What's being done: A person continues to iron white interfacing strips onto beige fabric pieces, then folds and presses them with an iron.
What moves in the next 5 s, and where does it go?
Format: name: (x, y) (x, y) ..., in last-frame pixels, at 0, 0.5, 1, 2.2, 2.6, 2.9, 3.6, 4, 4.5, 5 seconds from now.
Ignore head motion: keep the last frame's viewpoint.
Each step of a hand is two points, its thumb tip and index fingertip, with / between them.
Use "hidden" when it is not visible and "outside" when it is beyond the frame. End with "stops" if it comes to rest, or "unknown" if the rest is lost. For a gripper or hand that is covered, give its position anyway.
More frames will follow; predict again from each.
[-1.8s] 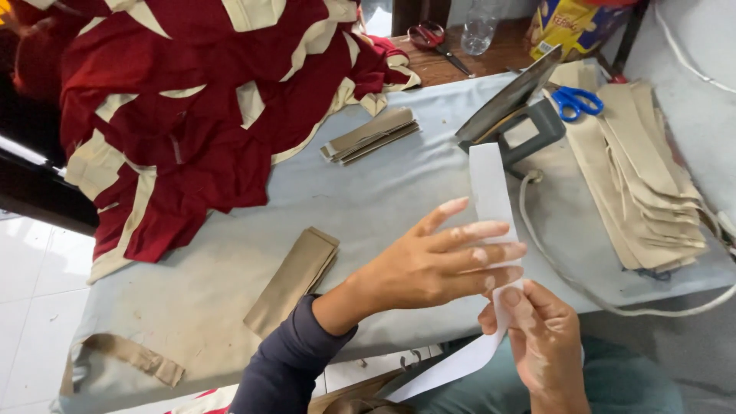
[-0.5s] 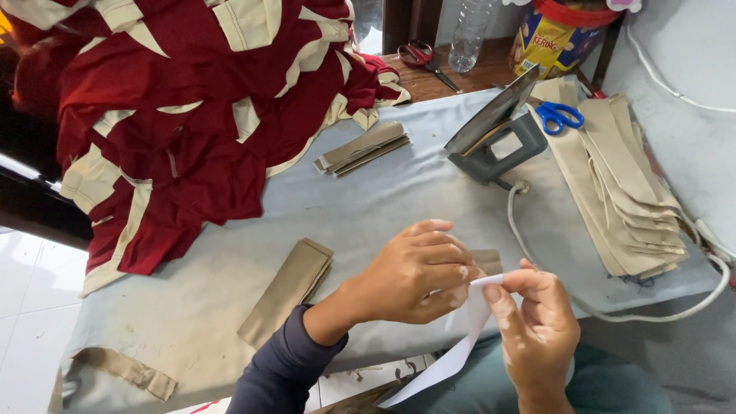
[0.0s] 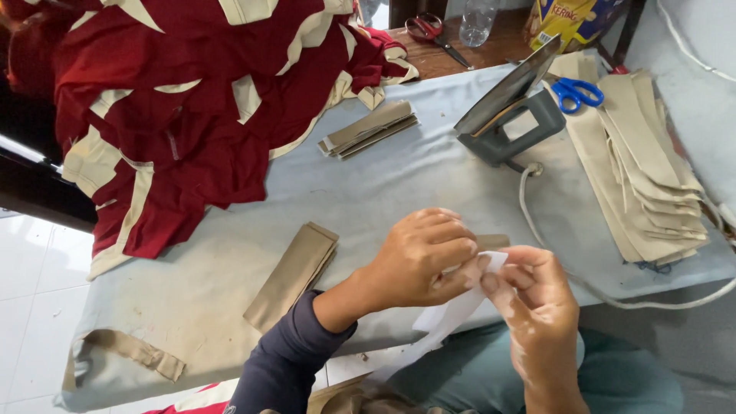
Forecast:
white interfacing strip: (460, 306) (430, 278) (423, 280) (498, 309) (478, 311) (469, 309) (475, 310) (443, 279) (437, 275) (500, 262)
left hand: (485, 255)/(462, 262) (430, 195)/(420, 209) (427, 177)/(448, 180) (494, 286)/(496, 285) (488, 270)/(485, 271) (490, 275)/(482, 275) (496, 249)/(510, 234) (439, 189)/(472, 210) (408, 169)/(444, 184) (508, 255)/(533, 237)
right hand: (488, 279)/(506, 257) (430, 311)/(422, 318) (428, 309)/(434, 320) (510, 294)/(498, 283) (498, 291)/(505, 269) (508, 287)/(502, 264) (483, 286)/(468, 291) (442, 304)/(425, 309) (449, 298)/(432, 302) (503, 276)/(491, 294)

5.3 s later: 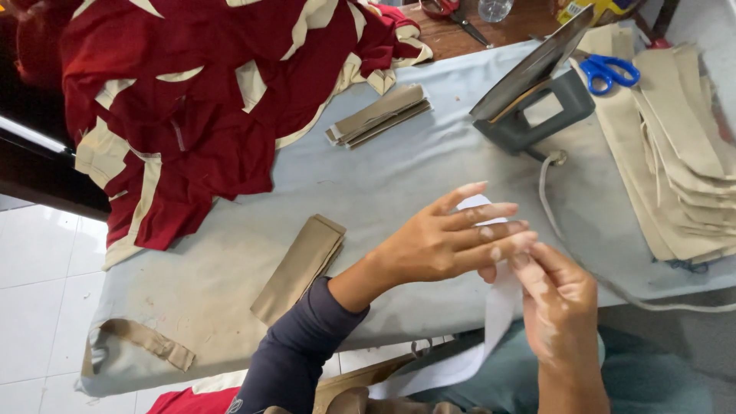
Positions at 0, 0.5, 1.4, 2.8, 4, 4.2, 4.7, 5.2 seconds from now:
white interfacing strip: (503, 293) (484, 222) (455, 213) (424, 206) (471, 239) (463, 244) (433, 219) (426, 218)
left hand: (509, 265)/(530, 234) (458, 202)/(480, 190) (446, 165)/(429, 194) (373, 125)/(372, 96) (484, 206)/(487, 198) (478, 196)/(479, 194) (425, 142)/(453, 145) (416, 138)/(441, 143)
right hand: (517, 252)/(504, 246) (491, 203)/(489, 196) (458, 221)/(468, 211) (431, 232)/(435, 242) (502, 201)/(511, 208) (490, 202)/(498, 194) (494, 204)/(486, 208) (445, 215)/(433, 221)

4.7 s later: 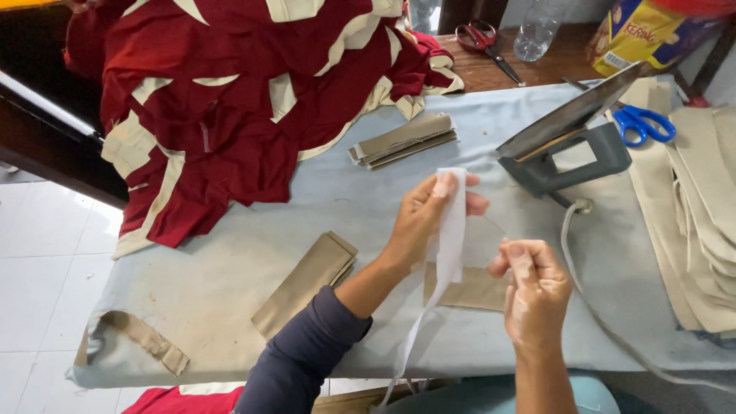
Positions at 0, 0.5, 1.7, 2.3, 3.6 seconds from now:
white interfacing strip: (449, 255) (442, 252) (437, 254) (464, 218) (489, 239)
left hand: (450, 176)/(478, 181) (441, 172)/(466, 179) (426, 170)/(454, 174) (487, 218)/(481, 204) (501, 234)/(519, 237)
right hand: (514, 247)/(505, 249) (461, 251)/(447, 254) (438, 263)/(424, 282) (471, 267)/(466, 280) (506, 237)/(502, 230)

